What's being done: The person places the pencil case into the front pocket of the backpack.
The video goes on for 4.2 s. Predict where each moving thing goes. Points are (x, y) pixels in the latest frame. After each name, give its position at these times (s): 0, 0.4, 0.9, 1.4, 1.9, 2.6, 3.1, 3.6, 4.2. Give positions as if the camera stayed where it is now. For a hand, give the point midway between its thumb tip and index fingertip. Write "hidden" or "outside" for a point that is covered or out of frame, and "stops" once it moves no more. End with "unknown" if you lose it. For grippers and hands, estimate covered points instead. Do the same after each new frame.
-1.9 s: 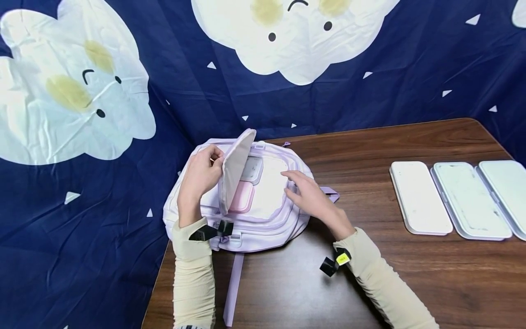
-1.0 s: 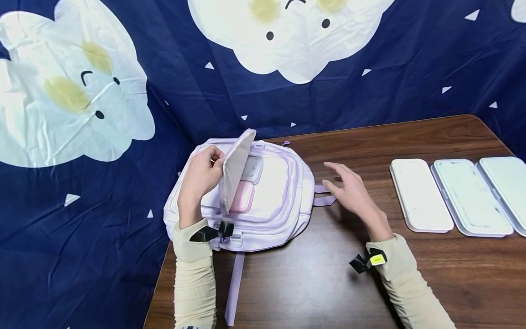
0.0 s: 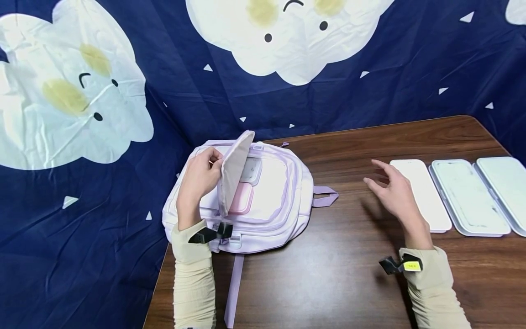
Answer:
white pencil case: (422, 194) (422, 194) (422, 194) (422, 194) (414, 193) (414, 195) (413, 190) (409, 184) (396, 173)
right hand: (364, 170) (378, 173) (397, 177) (412, 188) (417, 208) (419, 214) (422, 205) (421, 198) (412, 188)

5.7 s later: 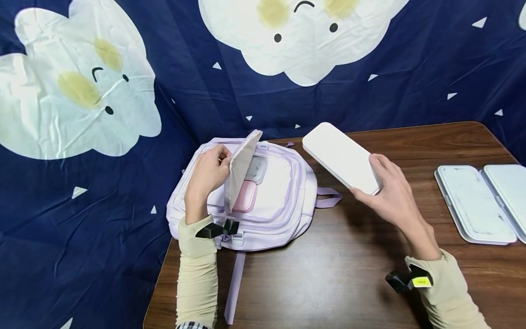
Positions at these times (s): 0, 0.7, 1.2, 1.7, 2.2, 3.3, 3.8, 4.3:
white pencil case: (342, 159) (314, 166) (291, 173) (283, 178) (281, 176) (267, 168) (261, 165) (259, 164)
right hand: (355, 173) (327, 176) (303, 182) (294, 184) (295, 182) (279, 166) (264, 163) (258, 163)

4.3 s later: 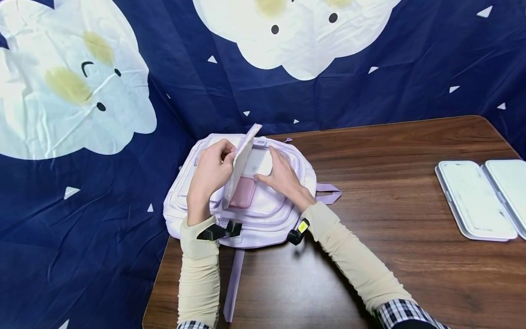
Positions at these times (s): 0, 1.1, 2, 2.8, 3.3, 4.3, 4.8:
right hand: (256, 160) (264, 179) (257, 172) (281, 158) (302, 154) (358, 159) (398, 162)

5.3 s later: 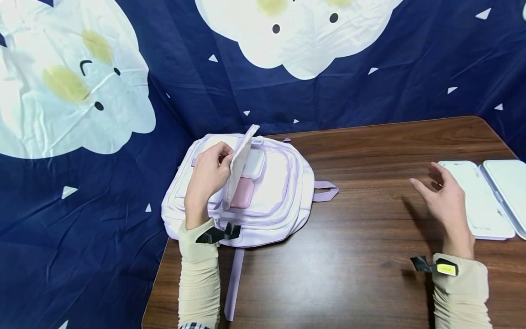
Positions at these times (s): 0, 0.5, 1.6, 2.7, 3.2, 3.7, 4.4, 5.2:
pale blue pencil case: (478, 197) (478, 197) (475, 194) (471, 190) (463, 185) (452, 179) (424, 174) (393, 169)
right hand: (419, 170) (450, 179) (475, 209) (479, 208) (470, 200) (459, 192) (433, 185) (404, 178)

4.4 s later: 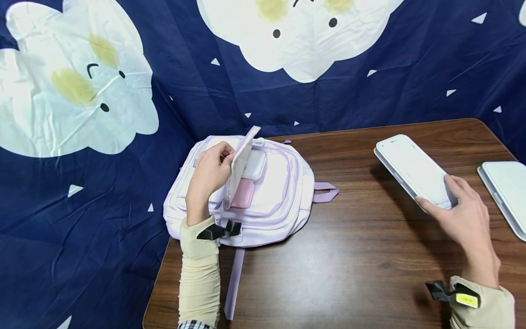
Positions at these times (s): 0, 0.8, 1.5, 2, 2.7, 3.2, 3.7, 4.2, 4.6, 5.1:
pale blue pencil case: (416, 173) (388, 165) (348, 167) (321, 175) (287, 190) (275, 196) (265, 195) (258, 191) (252, 189) (249, 188)
right hand: (431, 186) (402, 179) (362, 178) (334, 185) (301, 197) (287, 201) (277, 198) (267, 194) (255, 191) (246, 190)

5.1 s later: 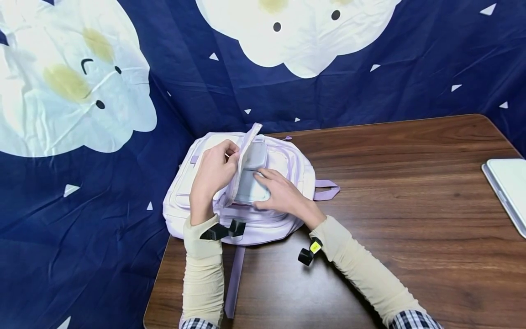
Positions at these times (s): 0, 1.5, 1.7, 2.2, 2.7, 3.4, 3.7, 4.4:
right hand: (246, 189) (260, 196) (253, 195) (259, 192) (278, 175) (320, 163) (336, 162) (377, 163)

